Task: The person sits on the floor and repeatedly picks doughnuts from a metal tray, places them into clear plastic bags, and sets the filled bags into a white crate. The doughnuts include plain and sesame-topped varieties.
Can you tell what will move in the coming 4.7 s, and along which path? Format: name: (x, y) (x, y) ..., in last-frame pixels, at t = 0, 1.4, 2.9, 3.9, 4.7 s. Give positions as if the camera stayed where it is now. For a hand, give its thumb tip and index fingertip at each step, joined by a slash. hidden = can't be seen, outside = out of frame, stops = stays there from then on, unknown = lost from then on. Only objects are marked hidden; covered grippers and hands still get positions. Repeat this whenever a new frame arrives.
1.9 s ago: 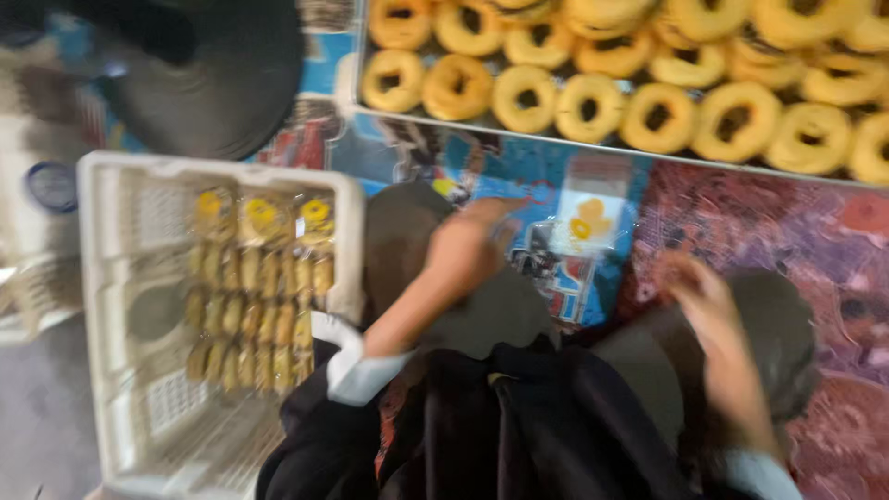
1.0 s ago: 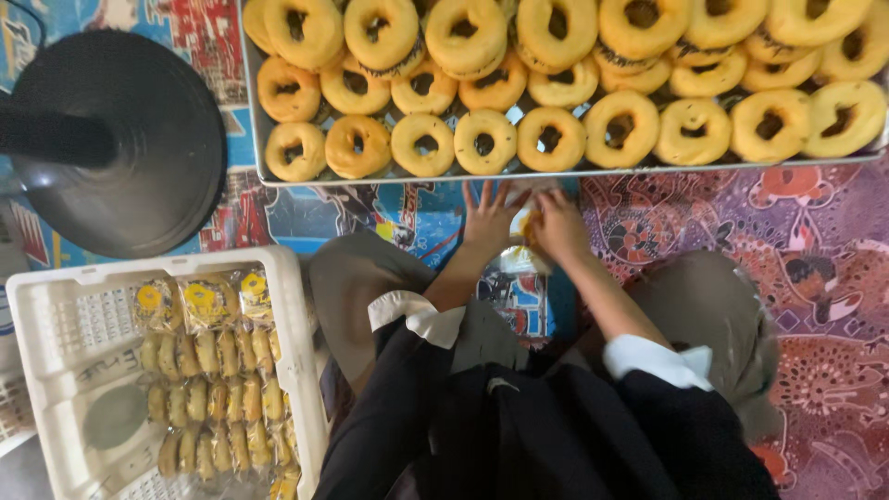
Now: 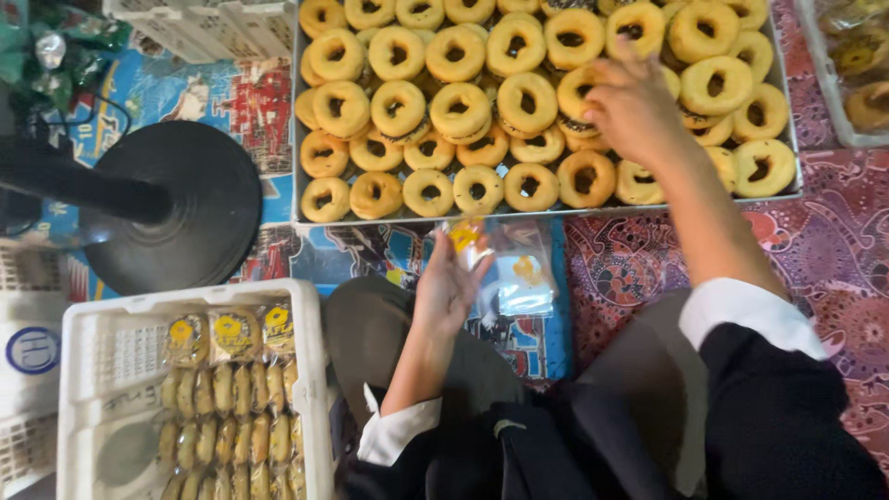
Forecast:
clear plastic bag with yellow logo: (472, 250) (560, 369) (534, 401) (599, 230) (606, 243)
sprinkle-topped doughnut: (586, 93) hidden (533, 396) (601, 228) (606, 242)
left hand: (436, 236)/(462, 225) (542, 346)/(546, 355) (482, 347)/(534, 338) (331, 205)/(337, 197) (304, 169)/(303, 163)
right hand: (598, 108)/(604, 94) (576, 341)/(572, 330) (531, 399)/(523, 374) (599, 231)/(616, 225) (611, 230)/(627, 225)

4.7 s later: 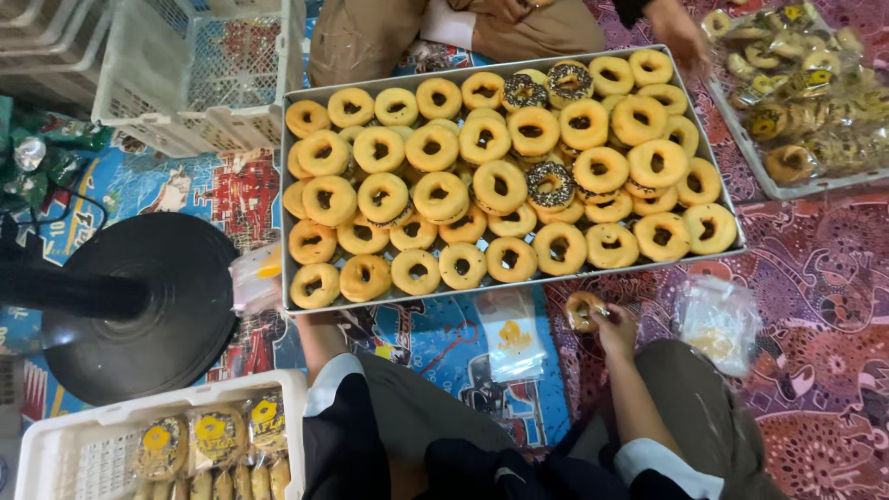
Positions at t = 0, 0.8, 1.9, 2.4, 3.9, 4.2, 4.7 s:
clear plastic bag with yellow logo: (583, 312) (574, 301) (574, 332) stops
sprinkle-topped doughnut: (583, 311) (574, 301) (574, 332) stops
wrapped pack of plastic bags: (260, 278) (343, 323) (493, 428) (490, 440) (536, 497) (534, 484) (530, 484)
left hand: (293, 267)/(290, 261) (351, 314)/(356, 306) (462, 381)/(478, 358) (451, 381)/(489, 372) (514, 439)/(527, 426) (547, 457)/(542, 418) (546, 436)/(539, 424)
right hand: (586, 300)/(600, 294) (583, 289)/(604, 280) (513, 447)/(507, 385) (509, 404)/(514, 402) (550, 451)/(564, 448) (554, 456)/(564, 453) (543, 453)/(557, 449)

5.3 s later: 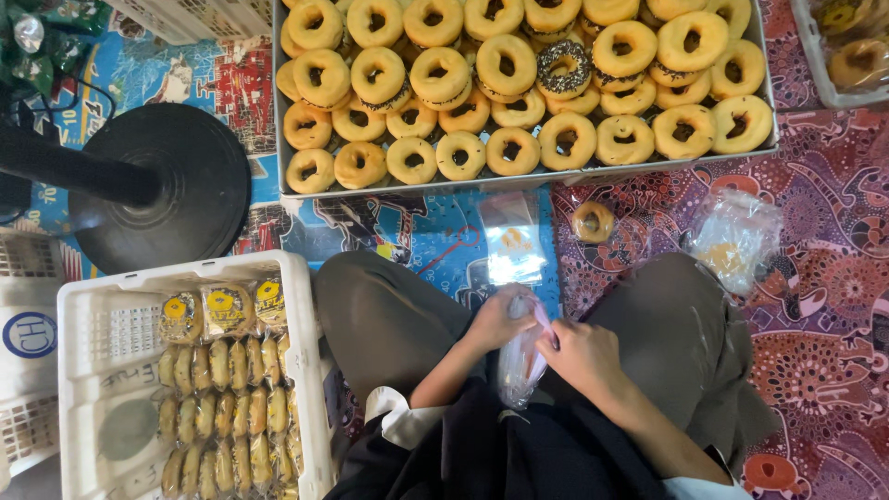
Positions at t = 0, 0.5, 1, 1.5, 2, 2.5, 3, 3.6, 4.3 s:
wrapped pack of plastic bags: (520, 353) (512, 350) (364, 239) (318, 233) stops
stack of clear bags with yellow logo: (543, 324) (522, 332) (554, 330) (467, 338) (393, 368) (456, 290) (502, 236) (507, 233) (485, 234)
left hand: (536, 321)/(532, 299) (521, 320)/(504, 284) (338, 220)/(320, 212) (442, 342)/(449, 293) (392, 382)/(393, 375) (455, 311)/(455, 308) (498, 252)/(472, 225) (506, 278)/(475, 221) (483, 258)/(449, 228)
right hand: (542, 334)/(557, 336) (528, 357)/(546, 355) (614, 351)/(613, 354) (527, 331)/(517, 329) (392, 358)/(387, 343) (486, 299)/(485, 284) (520, 248)/(538, 227) (507, 231)/(514, 220) (497, 250)/(502, 244)

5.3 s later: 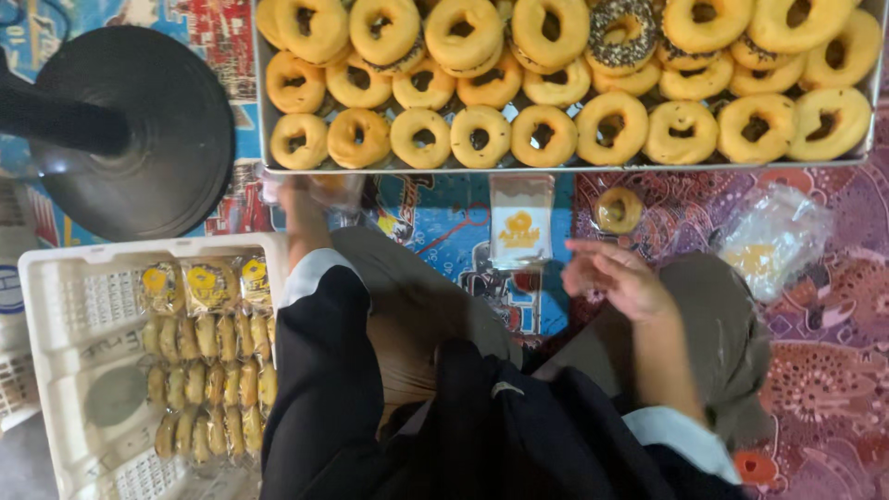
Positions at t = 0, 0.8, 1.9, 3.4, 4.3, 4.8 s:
clear plastic bag with yellow logo: (521, 219) (522, 222) (537, 248) (474, 353) hidden hidden
sprinkle-topped doughnut: (550, 28) (550, 28) (554, 275) (475, 363) hidden hidden
clear plastic bag with yellow logo: hidden hidden hidden (524, 238) (532, 215) (481, 246)
left hand: (285, 163)/(262, 198) (516, 229)/(487, 173) (545, 243)/(551, 202) (435, 336)/(442, 335) (521, 240)/(518, 174) (453, 218)/(492, 221)
right hand: (598, 266)/(570, 255) (507, 208)/(512, 202) (590, 283)/(566, 263) (507, 315)/(490, 309) (539, 202)/(533, 186) (481, 302)/(481, 243)

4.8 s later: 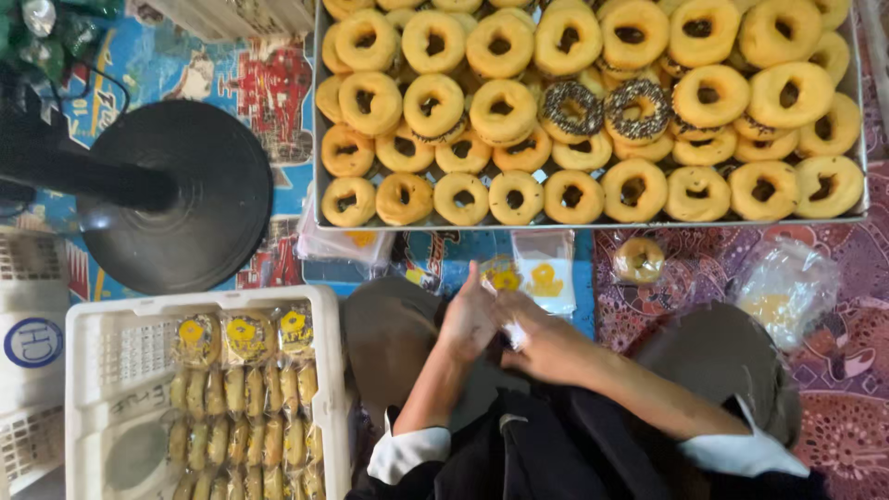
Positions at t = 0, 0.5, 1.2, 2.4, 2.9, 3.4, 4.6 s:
clear plastic bag with yellow logo: (503, 294) (461, 273) (566, 310) (510, 370) (481, 384) (196, 473) (177, 346)
sprinkle-topped doughnut: (503, 110) (527, 141) (567, 305) (510, 365) (482, 382) (200, 461) (180, 344)
left hand: (475, 268)/(512, 271) (414, 254)/(446, 237) (577, 313)/(580, 286) (469, 356)/(475, 358) (467, 417)/(452, 390) (198, 491)/(177, 471) (161, 385)/(162, 361)
right hand: (507, 348)/(505, 291) (534, 189)/(530, 156) (618, 382)/(678, 309) (537, 349)/(529, 343) (481, 396)/(480, 363) (563, 350)/(554, 334) (649, 270)/(657, 263)

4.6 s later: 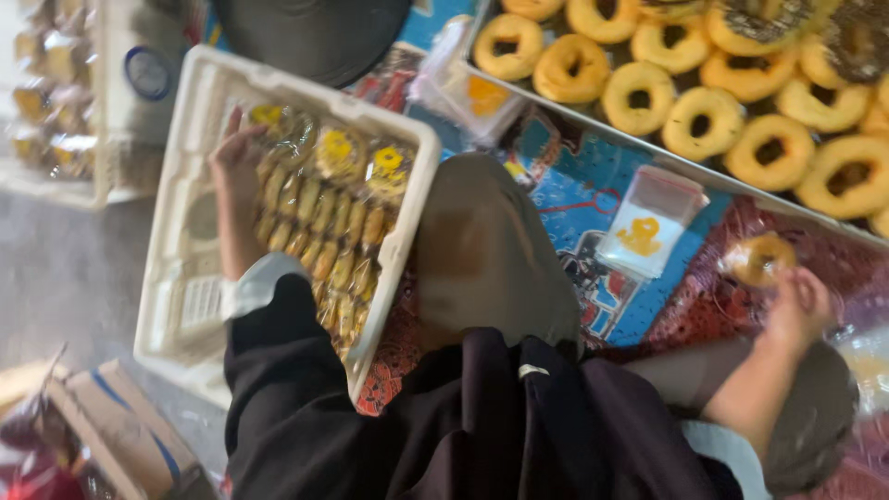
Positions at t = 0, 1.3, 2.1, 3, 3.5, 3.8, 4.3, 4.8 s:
clear plastic bag with yellow logo: (758, 260) (758, 260) (758, 260) (758, 260) (758, 260) (758, 260) (758, 260) (851, 263)
sprinkle-topped doughnut: (761, 260) (761, 260) (761, 260) (761, 260) (761, 260) (761, 260) (761, 260) (851, 263)
clear plastic bag with yellow logo: (649, 222) (726, 196) (650, 126) outside outside outside (657, 281) (870, 258)
sprinkle-topped doughnut: outside outside (724, 189) hidden hidden (667, 389) (578, 264) (761, 238)
left hand: (250, 160)/(256, 137) (638, 208)/(598, 152) (569, 99)/(607, 97) (728, 283)/(741, 275) (685, 400)/(690, 398) (676, 320)/(697, 320) (543, 284)/(535, 277) (759, 238)/(711, 198)
right hand: (780, 263)/(794, 260) (647, 216)/(643, 211) (761, 211)/(729, 169) (790, 311)/(787, 300) (781, 393)/(822, 320) (676, 340)/(664, 328) (592, 280)/(590, 260) (781, 251)/(780, 250)

